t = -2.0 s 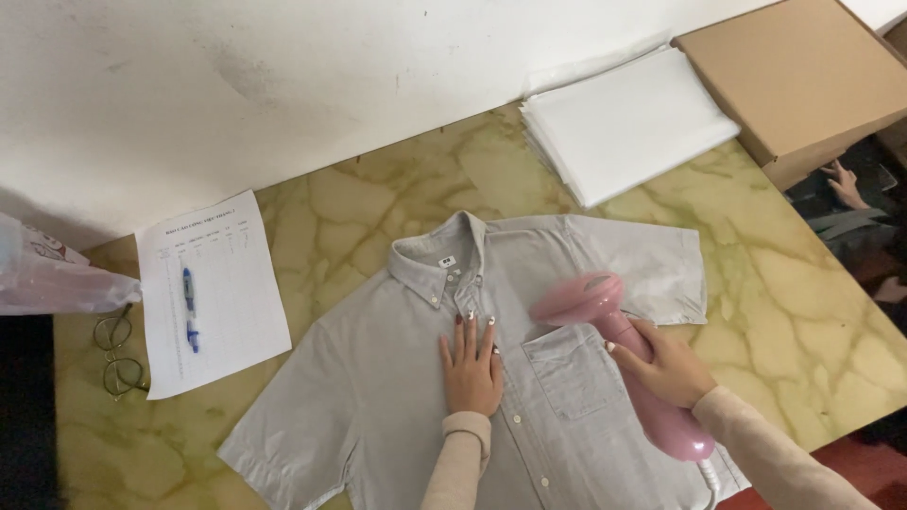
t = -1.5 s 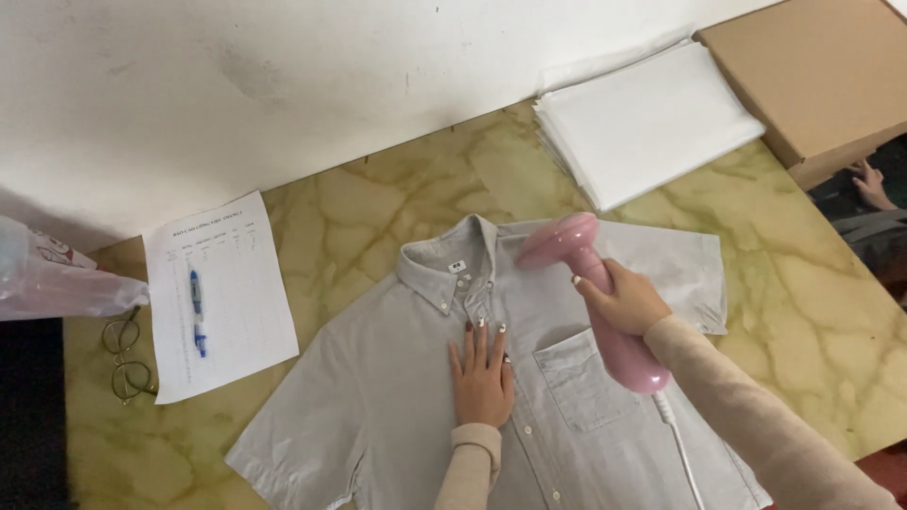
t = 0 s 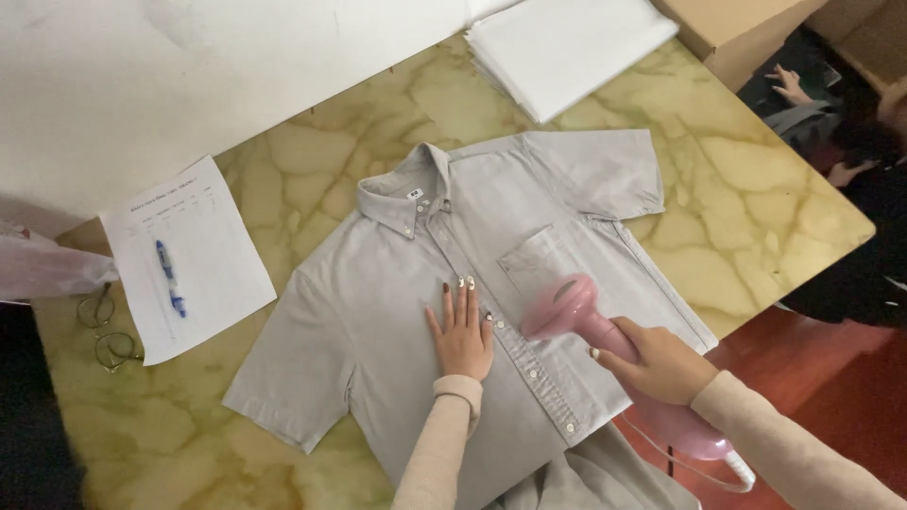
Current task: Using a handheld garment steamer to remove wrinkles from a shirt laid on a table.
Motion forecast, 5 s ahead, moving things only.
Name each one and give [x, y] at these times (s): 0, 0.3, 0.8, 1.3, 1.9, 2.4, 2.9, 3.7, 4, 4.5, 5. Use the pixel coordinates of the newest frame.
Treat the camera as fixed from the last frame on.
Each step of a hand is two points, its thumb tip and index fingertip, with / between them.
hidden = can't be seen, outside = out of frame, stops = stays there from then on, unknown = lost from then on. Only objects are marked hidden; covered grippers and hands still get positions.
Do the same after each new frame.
pink handheld garment steamer: [629, 363] [662, 404] [612, 354] [702, 451] [705, 427] [536, 259] [534, 265] [618, 349] [657, 394] [720, 463] [771, 484]
left hand: [488, 321]/[474, 286] [488, 319]/[474, 287] [530, 398]/[519, 362] [541, 400]/[524, 363] [528, 386]/[518, 359] [505, 346]/[490, 310] [504, 342]/[487, 307] [501, 337]/[491, 308] [518, 350]/[502, 314] [559, 407]/[542, 370] [545, 403]/[537, 367]
right hand: [596, 358]/[601, 334] [631, 395]/[629, 385] [585, 342]/[592, 336] [668, 443]/[670, 414] [673, 424]/[664, 386] [505, 251]/[527, 231] [509, 255]/[523, 250] [582, 345]/[596, 320] [626, 390]/[630, 360] [692, 464]/[686, 424] [742, 487]/[725, 437]

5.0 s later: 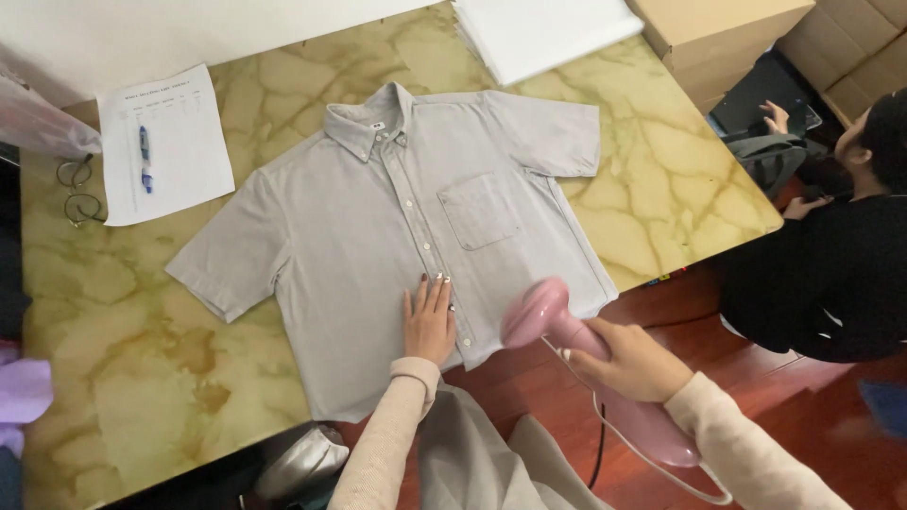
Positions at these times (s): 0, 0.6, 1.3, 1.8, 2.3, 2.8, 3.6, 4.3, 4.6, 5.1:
pink handheld garment steamer: [597, 364] [494, 249] [545, 326] [613, 366] [549, 265] [605, 328] [543, 208] [575, 239] [614, 297] [638, 327]
left hand: [450, 315]/[448, 281] [443, 298]/[437, 262] [444, 299]/[437, 264] [441, 291]/[437, 266] [468, 280]/[466, 245] [485, 285]/[481, 247] [459, 236]/[455, 207] [488, 230]/[484, 209] [500, 245]/[486, 208] [500, 245]/[486, 207]
right hand: [568, 358]/[573, 330] [469, 232]/[491, 227] [518, 315]/[539, 306] [584, 354]/[585, 335] [522, 255]/[533, 241] [585, 321]/[585, 313] [515, 199]/[531, 189] [544, 233]/[555, 228] [590, 288]/[593, 282] [615, 320]/[624, 325]

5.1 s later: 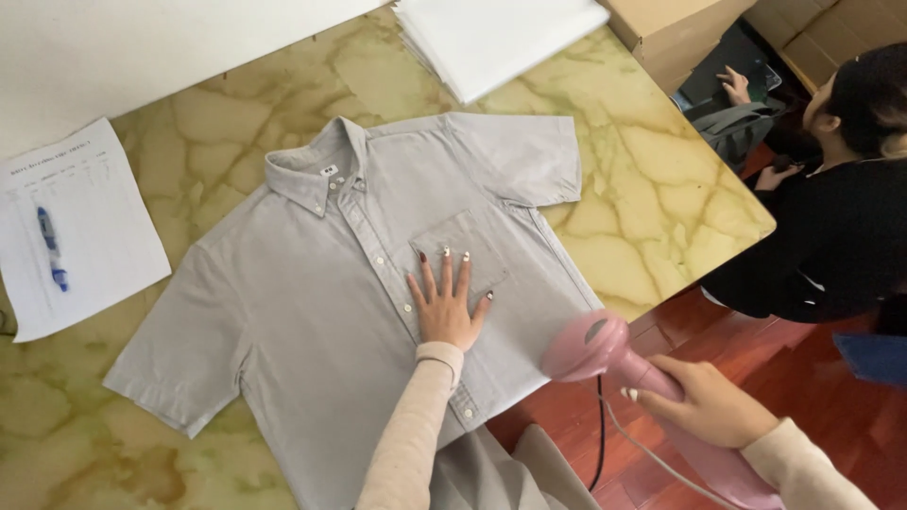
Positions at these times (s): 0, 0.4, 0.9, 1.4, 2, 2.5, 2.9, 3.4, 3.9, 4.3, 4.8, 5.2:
pink handheld garment steamer: [660, 401] [568, 279] [564, 268] [630, 364] [640, 389] [564, 284] [560, 274] [637, 379] [650, 390] [556, 268] [561, 278] [610, 359]
left hand: [489, 298]/[467, 258] [465, 292]/[446, 253] [479, 293]/[462, 260] [489, 303]/[468, 260] [482, 300]/[464, 258] [477, 294]/[460, 253] [478, 292]/[466, 257] [487, 301]/[470, 259] [483, 298]/[465, 258] [475, 296]/[452, 257] [472, 295]/[454, 257] [474, 297]/[459, 260]
right hand: [633, 395]/[642, 396] [541, 272]/[551, 260] [531, 257]/[546, 252] [607, 352]/[608, 344] [614, 373]/[614, 353] [536, 270]/[550, 261] [531, 257]/[548, 256] [610, 362]/[611, 352] [619, 375]/[621, 367] [525, 250]/[540, 238] [526, 264]/[544, 257] [582, 342]/[589, 335]

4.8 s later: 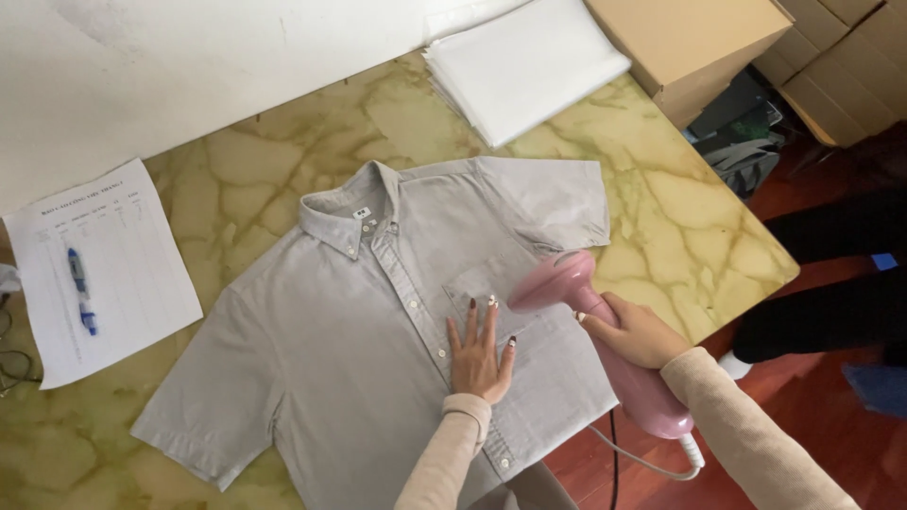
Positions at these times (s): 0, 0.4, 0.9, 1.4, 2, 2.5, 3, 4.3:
pink handheld garment steamer: [609, 334] [662, 419] [704, 467] [548, 321] [603, 399] outside [561, 390] outside
left hand: [511, 344]/[493, 305] [511, 345]/[497, 307] [499, 339]/[492, 304] [463, 351]/[460, 317] [468, 351]/[472, 320] [471, 354]/[472, 323] [441, 373]/[426, 339] [467, 388]/[432, 352]
right hand: [575, 321]/[588, 310] [634, 402]/[636, 391] [665, 455]/[668, 446] [518, 308]/[534, 290] [573, 391]/[582, 376] [665, 508]/[674, 507] [538, 382]/[541, 364] outside

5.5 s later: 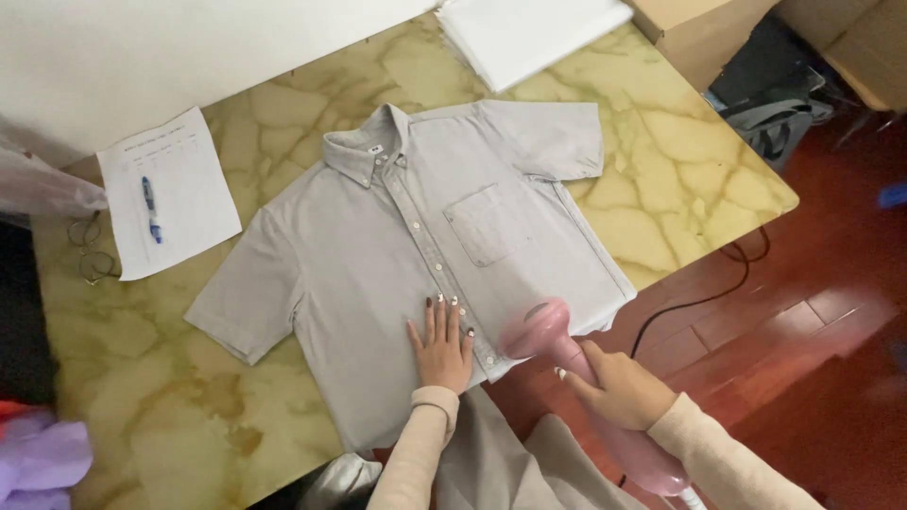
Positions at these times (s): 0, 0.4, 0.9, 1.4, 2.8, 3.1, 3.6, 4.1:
pink handheld garment steamer: [591, 385] [596, 365] [548, 328] [601, 397] [556, 332] [546, 324] [599, 402] [546, 309]
left hand: [470, 337]/[456, 305] [462, 331]/[455, 306] [460, 308]/[458, 280] [478, 320]/[474, 288] [461, 314]/[450, 282] stops
right hand: [561, 379]/[572, 361] [563, 360]/[568, 341] [523, 322]/[534, 309] [578, 386]/[594, 388] [528, 319]/[543, 311] [524, 313]/[540, 316] [569, 390]/[587, 388] [514, 299]/[529, 290]

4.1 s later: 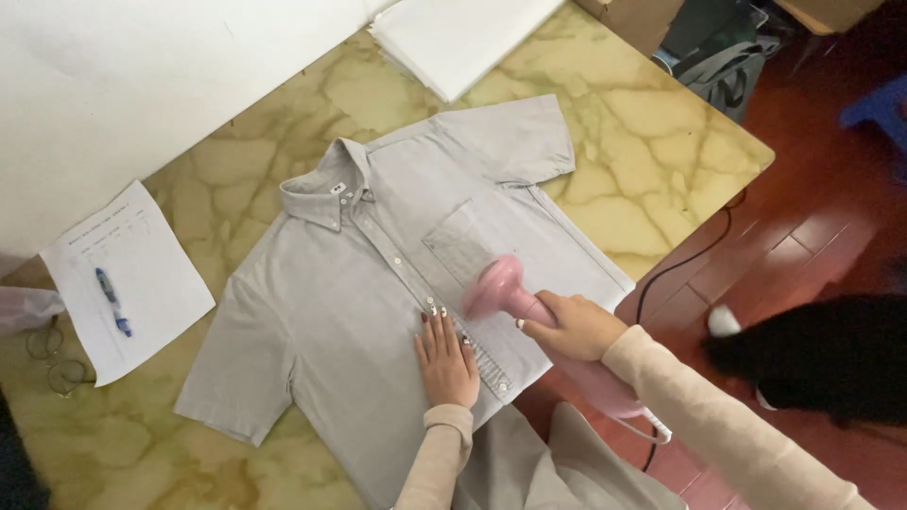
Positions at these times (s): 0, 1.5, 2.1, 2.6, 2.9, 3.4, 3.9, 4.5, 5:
pink handheld garment steamer: [553, 330] [627, 374] [581, 312] [654, 365] [654, 354] [607, 318] [657, 344] [663, 330] [620, 282]
left hand: [466, 346]/[446, 315] [466, 347]/[447, 316] [465, 345]/[446, 313] [466, 347]/[447, 316] [465, 346]/[446, 315] [464, 348]/[445, 315] [463, 344]/[443, 314] [464, 340]/[444, 313] [521, 317]/[492, 280]
right hand: [518, 329]/[531, 311] [597, 372]/[608, 360] [548, 302]/[566, 309] [620, 360]/[629, 346] [617, 349]/[625, 337] [569, 313]/[585, 304] [624, 331]/[632, 337] [630, 320]/[633, 325] [593, 283]/[596, 266]

